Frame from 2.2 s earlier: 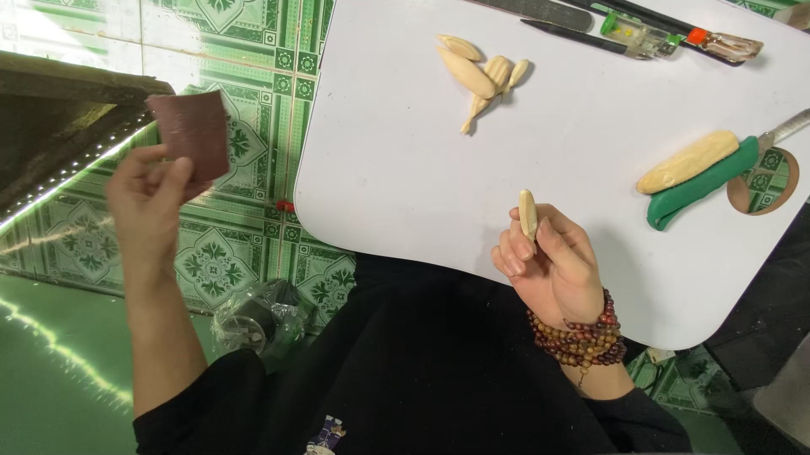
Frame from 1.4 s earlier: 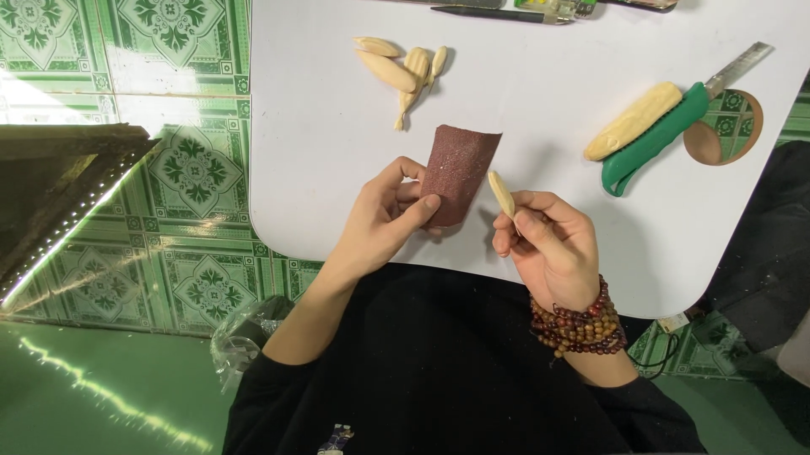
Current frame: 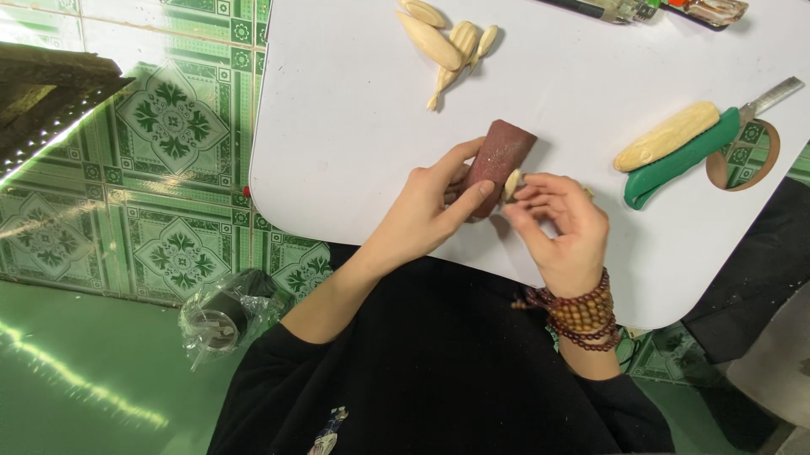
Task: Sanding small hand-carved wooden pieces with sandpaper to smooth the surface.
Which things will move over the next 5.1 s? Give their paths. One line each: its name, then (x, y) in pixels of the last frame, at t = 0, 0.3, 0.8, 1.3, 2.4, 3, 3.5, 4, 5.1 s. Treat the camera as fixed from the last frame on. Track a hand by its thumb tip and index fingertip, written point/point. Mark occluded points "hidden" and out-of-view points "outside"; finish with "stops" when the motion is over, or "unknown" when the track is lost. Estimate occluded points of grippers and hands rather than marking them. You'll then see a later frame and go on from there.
reddish-brown sandpaper: (499, 162) (493, 153) (485, 151) (475, 141) (515, 180) (520, 183) (523, 188) (545, 179) (537, 175)
slender carved wooden piece with thin stem: (513, 185) (499, 181) (454, 167) (465, 175) (486, 179) (492, 184) (500, 188) (504, 186) (511, 185)
left hand: (488, 185)/(494, 144) (463, 183)/(468, 128) (444, 178)/(446, 158) (459, 187)/(462, 168) (480, 196)/(497, 166) (484, 204)/(504, 176) (490, 211)/(510, 180) (493, 208)/(515, 175) (503, 203)/(523, 181)
right hand: (506, 207)/(527, 180) (500, 192)/(508, 178) (509, 179)/(530, 157) (483, 181)/(492, 146) (517, 195)/(532, 174) (524, 195)/(533, 181) (535, 201)/(543, 188) (544, 191)/(558, 173) (545, 186)/(551, 168)

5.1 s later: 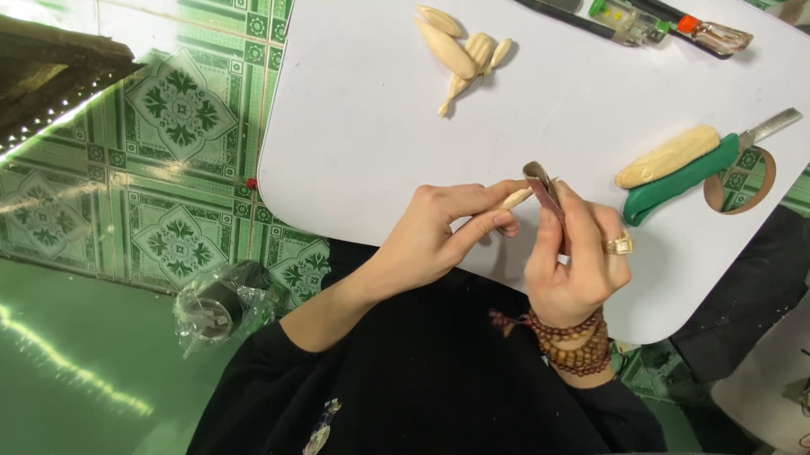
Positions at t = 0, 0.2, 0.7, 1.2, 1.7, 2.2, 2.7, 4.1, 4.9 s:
reddish-brown sandpaper: (543, 190) (534, 187) (527, 195) (531, 196) (538, 191) (527, 214) (560, 204) (531, 215) (563, 200)
slender carved wooden piece with thin stem: (518, 197) (518, 196) (520, 199) (520, 200) (522, 199) (534, 207) (527, 208) (544, 203) (538, 206)
left hand: (509, 214)/(530, 195) (508, 214)/(529, 195) (511, 216)/(529, 194) (511, 217)/(529, 195) (510, 215)/(531, 194) (511, 225)/(532, 201) (515, 226)/(539, 198) (518, 223)/(550, 200) (517, 222)/(548, 197)
right hand: (550, 201)/(557, 184) (545, 200)/(550, 188) (535, 210)/(543, 200) (544, 208)/(548, 198) (547, 208)/(554, 197) (534, 225)/(544, 216) (561, 218)/(578, 199) (543, 229)/(546, 220) (565, 217)/(576, 203)

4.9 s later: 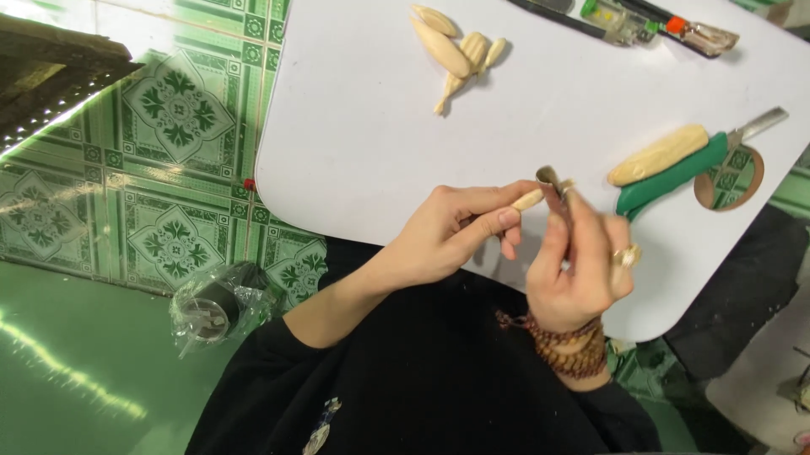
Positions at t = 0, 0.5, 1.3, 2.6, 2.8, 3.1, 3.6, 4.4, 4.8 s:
reddish-brown sandpaper: (554, 192) (524, 208) (559, 184) (559, 199) (563, 198) (528, 210) (533, 211) (555, 204) (552, 204)
left hand: (510, 215)/(540, 189) (511, 211)/(541, 190) (515, 212)/(546, 199) (513, 217)/(545, 192) (512, 219)/(545, 191) (516, 218)/(544, 217) (518, 218)/(545, 218) (522, 225)/(549, 201) (520, 223)/(549, 195)
right hand: (557, 209)/(567, 196) (533, 223)/(537, 216) (569, 204)/(572, 188) (566, 211)/(570, 201) (569, 210)/(574, 198) (544, 223)/(546, 218) (548, 222)/(549, 214) (561, 217)/(569, 206) (557, 214)/(564, 203)

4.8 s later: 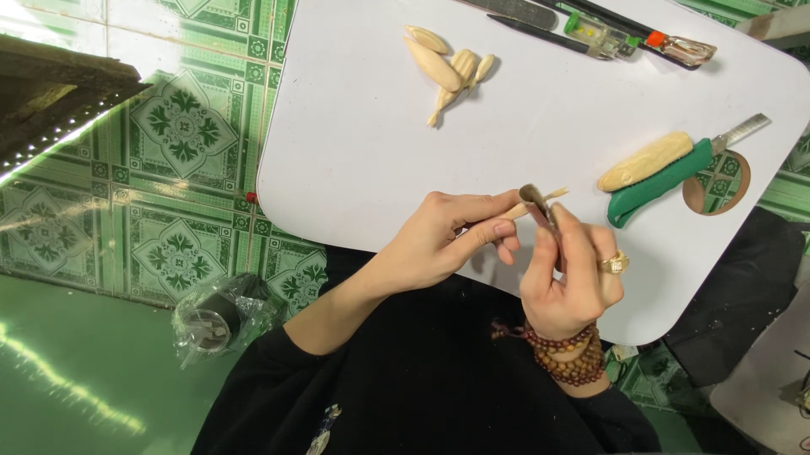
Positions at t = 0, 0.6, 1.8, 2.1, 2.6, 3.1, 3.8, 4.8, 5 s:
reddish-brown sandpaper: (539, 209) (623, 227) (508, 179) (493, 189) (494, 180) (494, 180) (487, 181) (491, 181) (497, 180)
slender carved wooden piece with thin stem: (520, 210) (523, 210) (476, 174) stops
left hand: (508, 226)/(535, 200) (508, 221)/(530, 194) (461, 180)/(469, 168) stops
right hand: (544, 217)/(550, 207) (595, 235)/(605, 231) (504, 189)/(516, 174) (488, 197)/(499, 185) (489, 189)/(499, 178) (492, 187)/(499, 177) (484, 186)/(492, 178) (488, 188)/(494, 179) (492, 188)/(501, 178)

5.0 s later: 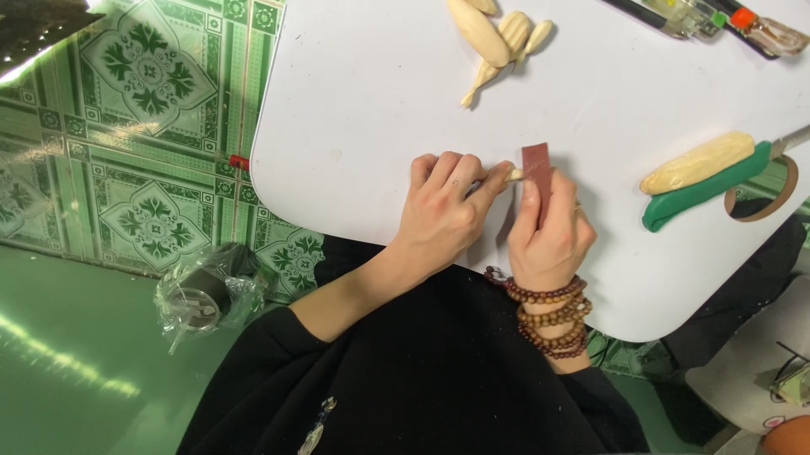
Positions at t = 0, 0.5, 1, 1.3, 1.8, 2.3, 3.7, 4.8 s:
reddish-brown sandpaper: (538, 174) (534, 177) (534, 177) (531, 178) (537, 172) (548, 167) (591, 214) (606, 221)
slender carved wooden piece with thin stem: (515, 174) (513, 176) (514, 174) (512, 175) (516, 176) (520, 175) (542, 192) (576, 223)
left hand: (500, 175)/(505, 166) (501, 176)/(506, 167) (500, 179)/(507, 166) (499, 175)/(507, 166) (500, 175)/(510, 172) (501, 177)/(509, 173) (532, 207)/(550, 166) (561, 238)/(585, 209)
right hand: (532, 184)/(541, 172) (530, 186)/(535, 175) (528, 187)/(538, 178) (530, 188)/(540, 178) (534, 182)/(541, 173) (545, 172)/(551, 168) (569, 213)/(589, 196) (610, 216)/(615, 213)

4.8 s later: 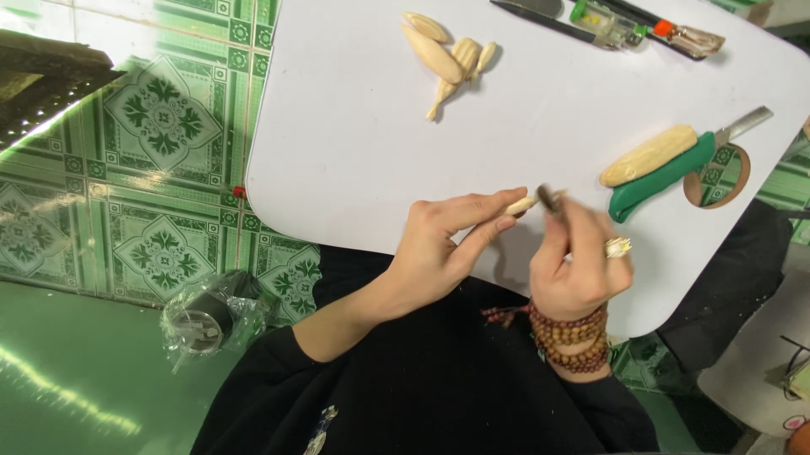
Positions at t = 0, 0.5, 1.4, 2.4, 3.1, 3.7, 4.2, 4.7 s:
reddish-brown sandpaper: (551, 203) (540, 200) (523, 217) (554, 198) (552, 207) (540, 206) (523, 208) (560, 215)
right hand: (551, 197)/(558, 197) (548, 203)/(551, 198) (531, 217)/(534, 209) (559, 207)/(566, 199) (555, 214)/(557, 211) (542, 221)/(541, 224) (525, 214)/(529, 218) (558, 214)/(556, 218)

